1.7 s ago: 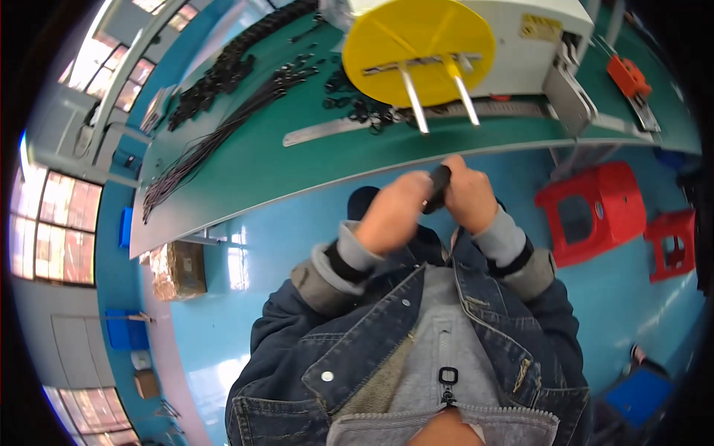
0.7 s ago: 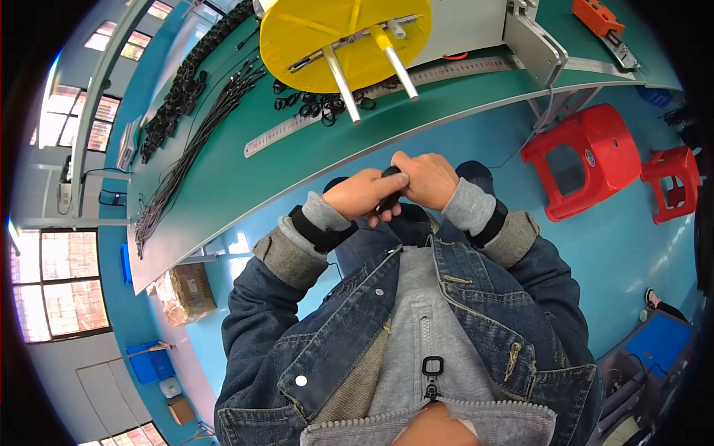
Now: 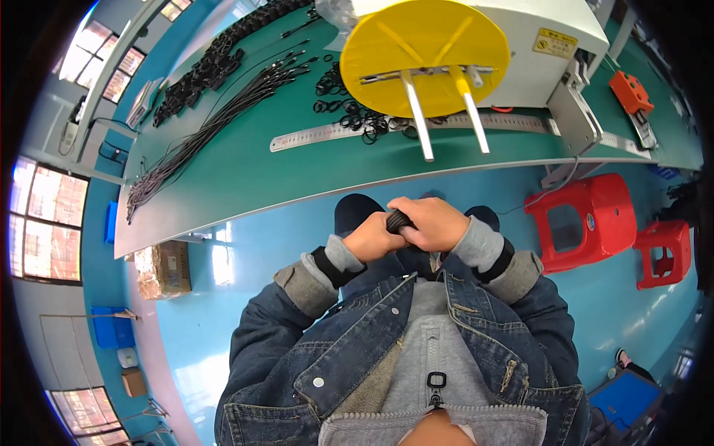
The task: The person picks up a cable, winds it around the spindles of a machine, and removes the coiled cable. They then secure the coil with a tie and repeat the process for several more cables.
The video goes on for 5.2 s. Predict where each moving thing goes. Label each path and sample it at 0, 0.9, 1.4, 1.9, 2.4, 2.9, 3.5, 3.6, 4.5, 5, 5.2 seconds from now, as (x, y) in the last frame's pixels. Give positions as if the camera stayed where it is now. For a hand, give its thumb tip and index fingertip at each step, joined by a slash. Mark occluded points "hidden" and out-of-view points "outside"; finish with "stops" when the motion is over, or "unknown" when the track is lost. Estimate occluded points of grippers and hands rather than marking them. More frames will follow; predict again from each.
black cable: (398, 222) (368, 135) (412, 176) (444, 193) (409, 191) (374, 190) (362, 227) (366, 223) (186, 89) hidden hidden
black ring tie: hidden (391, 138) (443, 201) (416, 196) (388, 191) (359, 187) hidden hidden hidden hidden hidden
left hand: (409, 241)/(408, 238) (390, 148)/(385, 138) (431, 198)/(428, 181) (436, 201)/(443, 163) (425, 206)/(435, 168) (349, 184)/(381, 169) (336, 196)/(373, 216) (337, 187)/(375, 211) (203, 100)/(196, 90) (231, 125)/(231, 115) (212, 137)/(217, 130)
right hand: (404, 221)/(400, 206) (398, 139)/(398, 143) (444, 203)/(431, 196) (440, 222)/(444, 164) (430, 216)/(434, 208) (417, 187)/(417, 185) (358, 219)/(355, 177) (351, 223)/(349, 174) (454, 242)/(451, 237) (471, 260)/(471, 254) (470, 257)/(469, 252)

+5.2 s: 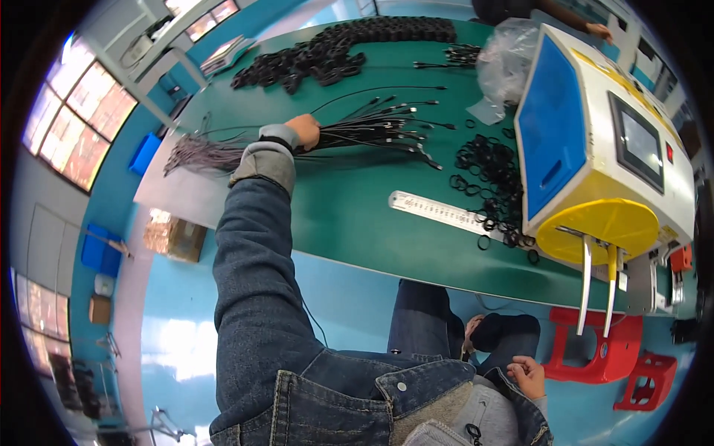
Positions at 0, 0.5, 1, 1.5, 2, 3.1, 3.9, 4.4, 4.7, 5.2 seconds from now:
black cable: hidden (319, 87) (329, 179) (456, 331) (579, 259) (578, 253) (590, 290) (596, 281) (593, 280) (594, 286)
bunch of straight black cables: (303, 137) (302, 171) stops
left hand: (308, 143)/(313, 136) (326, 102)/(327, 96) (416, 187)/(410, 174) (532, 384)/(540, 379) (560, 262)/(565, 251) (560, 261)/(564, 247) (561, 300)/(580, 282) (585, 307)/(605, 286) (582, 299)/(605, 267) (582, 303)/(593, 271)
right hand: (514, 365)/(513, 359) (513, 361)/(512, 354) (523, 348)/(528, 330) (587, 367)/(599, 355) (597, 274)/(609, 270) (568, 334)/(566, 335) (556, 334)/(554, 334) (575, 302)/(595, 287) (577, 287)/(619, 254) (575, 289)/(607, 270)

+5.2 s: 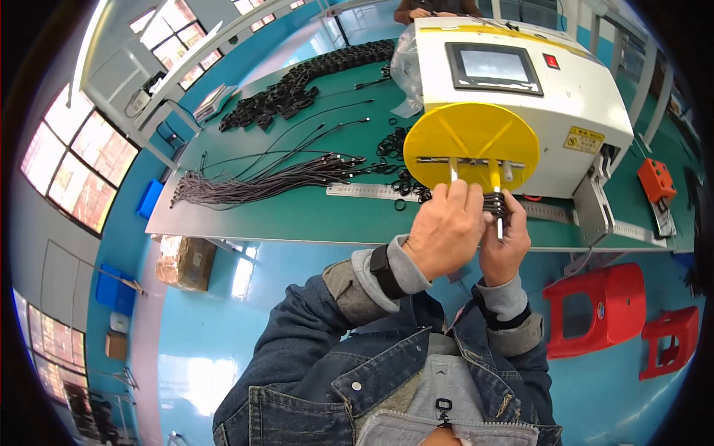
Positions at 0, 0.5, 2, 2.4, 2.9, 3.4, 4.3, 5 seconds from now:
black cable: (492, 204) (496, 256) (437, 293) (412, 273) (385, 250) (400, 242) (442, 274) (438, 272)
black ring tie: hidden hidden hidden hidden (405, 193) (418, 255) (447, 278) hidden
left hand: (479, 220)/(472, 185) (475, 266)/(472, 250) (438, 309)/(436, 308) (438, 302)/(440, 294) (397, 258)/(394, 253) (414, 250)/(412, 242) (448, 293)/(459, 282) (443, 277)/(441, 287)
right hand: (479, 215)/(509, 189) (480, 250)/(498, 239) (438, 291)/(441, 280) (424, 289)/(433, 283) (398, 212)/(403, 203) (426, 260)/(421, 263) (450, 288)/(451, 282) (448, 274)/(453, 269)

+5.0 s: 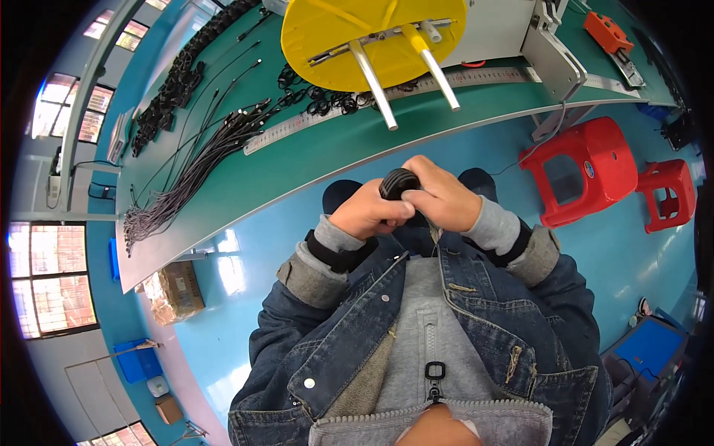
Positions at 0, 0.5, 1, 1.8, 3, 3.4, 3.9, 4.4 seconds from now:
black cable: (398, 185) (393, 191) (144, 135) hidden hidden hidden hidden hidden
black cable: hidden hidden hidden (169, 160) (388, 67) (385, 54) (360, 62) (391, 83)
left hand: (404, 190)/(408, 201) (409, 204)/(405, 193) (150, 144)/(158, 137) (169, 165)/(167, 162) (364, 83)/(361, 77) (362, 70)/(361, 67) (331, 95)/(325, 81) (359, 117)/(354, 92)
right hand: (409, 184)/(413, 175) (377, 200)/(397, 183) (426, 203)/(433, 201) (440, 210)/(444, 210) (453, 81)/(458, 72) (436, 66)/(445, 61) (481, 143)/(484, 142) (476, 169)/(477, 170)

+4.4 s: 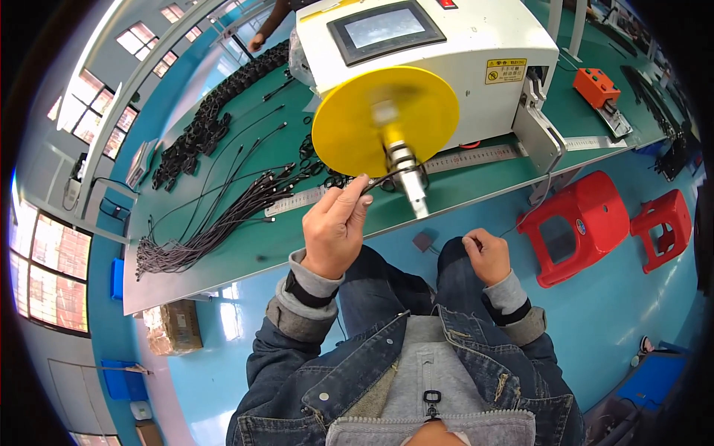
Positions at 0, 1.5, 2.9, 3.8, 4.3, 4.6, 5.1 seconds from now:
black cable: (396, 173) (415, 172) (406, 271) (413, 273) (405, 286) (408, 285) (414, 272)
left hand: (369, 200)/(366, 180) (404, 187)/(390, 147) (412, 248)/(410, 266) (421, 285)/(415, 295) (415, 300)/(413, 306) (415, 303)/(411, 306) (417, 289)/(418, 290)
right hand: (468, 239)/(469, 239) (408, 199)/(426, 136) (415, 258)/(422, 249) (414, 277)/(410, 269) (414, 286)/(413, 274) (410, 284)/(409, 273) (414, 268)/(408, 255)

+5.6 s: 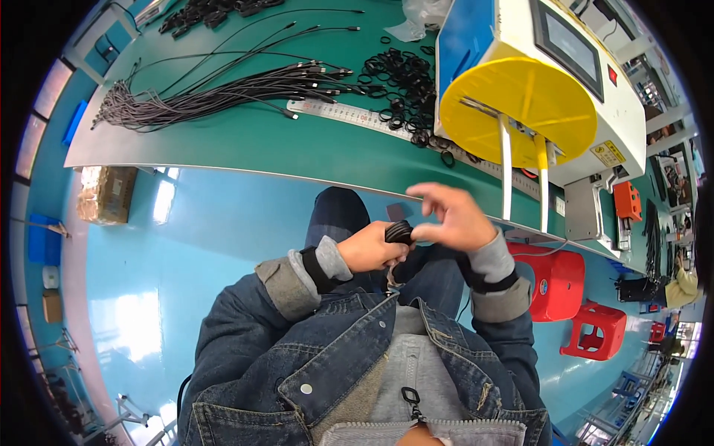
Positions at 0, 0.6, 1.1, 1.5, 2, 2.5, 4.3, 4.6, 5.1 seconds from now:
black cable: (398, 233) (392, 206) (421, 198) (443, 238) (444, 253) (431, 253) (460, 271) (453, 277) (436, 266)
black ring tie: (447, 158) (442, 148) (444, 218) (476, 257) (444, 257) hidden (459, 270) (455, 276) hidden
left hand: (408, 252)/(410, 255) (406, 233)/(410, 219) (440, 216)/(439, 207) (450, 261)/(451, 251) (441, 270)/(456, 242) (435, 210)/(439, 253) (440, 267)/(446, 272) (437, 275)/(438, 276) (435, 276)/(433, 259)
right hand: (420, 225)/(415, 201) (443, 152)/(442, 149) (453, 226)/(447, 225) (465, 268)/(461, 256) (439, 264)/(446, 231) (438, 259)/(459, 225) (480, 264)/(471, 251) (471, 273)/(470, 257) (445, 251)/(444, 253)

